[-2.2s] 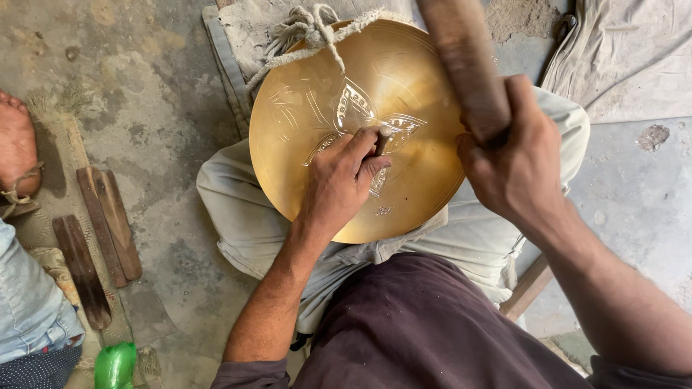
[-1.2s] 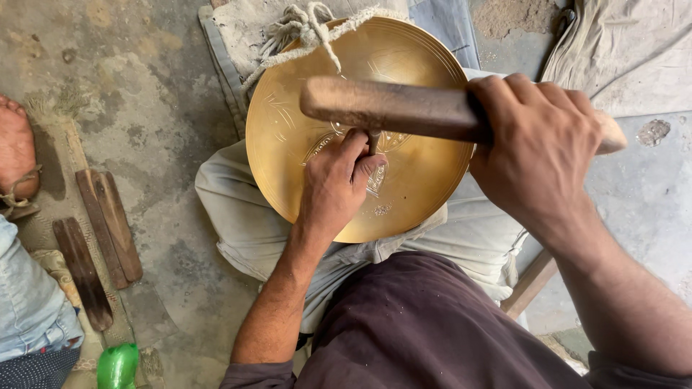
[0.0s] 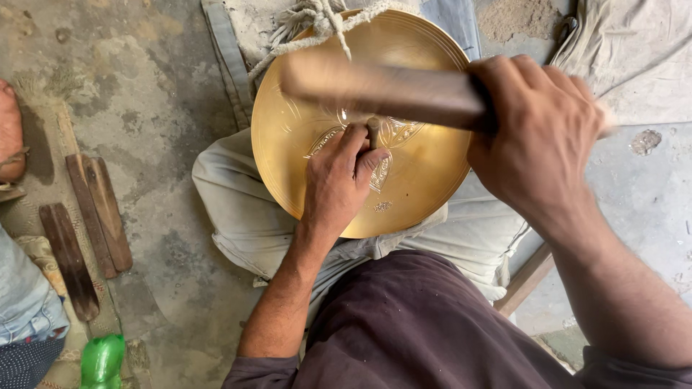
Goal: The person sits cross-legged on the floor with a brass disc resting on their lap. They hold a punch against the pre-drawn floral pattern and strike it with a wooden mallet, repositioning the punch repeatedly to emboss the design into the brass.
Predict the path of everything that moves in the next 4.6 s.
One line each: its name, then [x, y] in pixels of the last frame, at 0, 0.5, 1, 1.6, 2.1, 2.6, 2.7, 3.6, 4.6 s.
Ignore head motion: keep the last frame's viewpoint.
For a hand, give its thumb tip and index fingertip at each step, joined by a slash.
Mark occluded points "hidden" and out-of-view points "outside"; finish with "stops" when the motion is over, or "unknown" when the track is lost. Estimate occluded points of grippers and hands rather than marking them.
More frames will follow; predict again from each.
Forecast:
wooden mallet stick: [443, 98] [453, 106] [463, 60] [462, 63] [441, 65] [424, 77] [444, 62] [450, 105] [431, 84]
right hand: [475, 98]/[475, 76] [486, 102]/[489, 81] [481, 96]/[479, 63] [479, 99]/[481, 70] [478, 92]/[479, 62] [474, 99]/[479, 68] [477, 98]/[477, 67] [471, 86]/[473, 80] [479, 96]/[480, 88]

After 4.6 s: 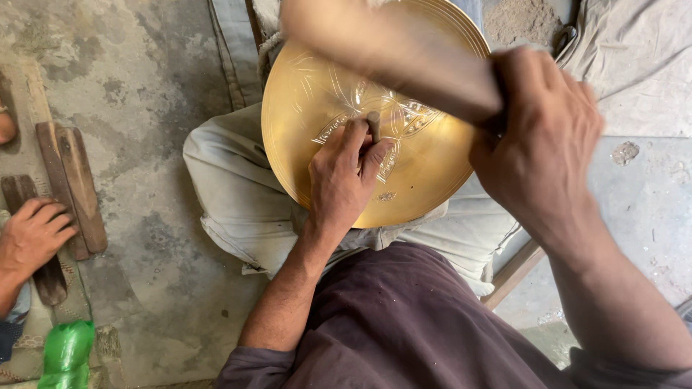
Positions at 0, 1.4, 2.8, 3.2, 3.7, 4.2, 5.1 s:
wooden mallet stick: [443, 79] [540, 159] [518, 176] [554, 108] [458, 57] [491, 47] [481, 87]
metal punch: [374, 130] [267, 194] [325, 140] [386, 86] [383, 91] [388, 94] [401, 104]
left hand: [391, 141]/[371, 130] [285, 194]/[269, 183] [347, 146]/[335, 130] [406, 104]/[389, 73] [403, 105]/[385, 95] [405, 111]/[390, 87] [408, 127]/[400, 96]
right hand: [490, 95]/[492, 86] [502, 186]/[512, 179] [486, 203]/[502, 199] [506, 166]/[530, 147] [514, 80]/[513, 28] [527, 85]/[534, 38] [530, 112]/[527, 76]

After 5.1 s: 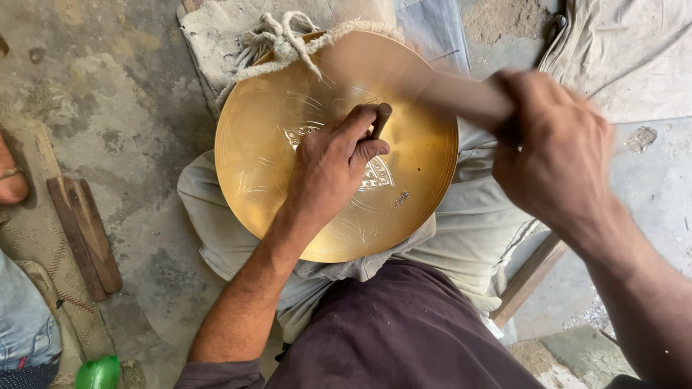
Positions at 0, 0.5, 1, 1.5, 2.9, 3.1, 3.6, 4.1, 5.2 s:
wooden mallet stick: [460, 97] [484, 109] [516, 127] [551, 144] [541, 189] [528, 195] [561, 216] [520, 197] [540, 170]
metal punch: [378, 124] [382, 128] [386, 136] [395, 141] [400, 161] [399, 164] [402, 172] [387, 114] [410, 137]
left hand: [389, 146]/[376, 117] [389, 150]/[385, 111] [391, 155]/[391, 122] [395, 156]/[400, 128] [392, 172]/[401, 150] [388, 175]/[397, 156] [385, 182]/[406, 163] [395, 144]/[390, 108] [392, 143]/[415, 128]
right hand: [515, 118]/[506, 82] [518, 140]/[524, 107] [510, 173]/[532, 137] [510, 189]/[542, 154] [493, 215]/[532, 187] [493, 225]/[529, 199] [486, 237]/[524, 219] [479, 233]/[508, 224] [477, 190]/[499, 172]

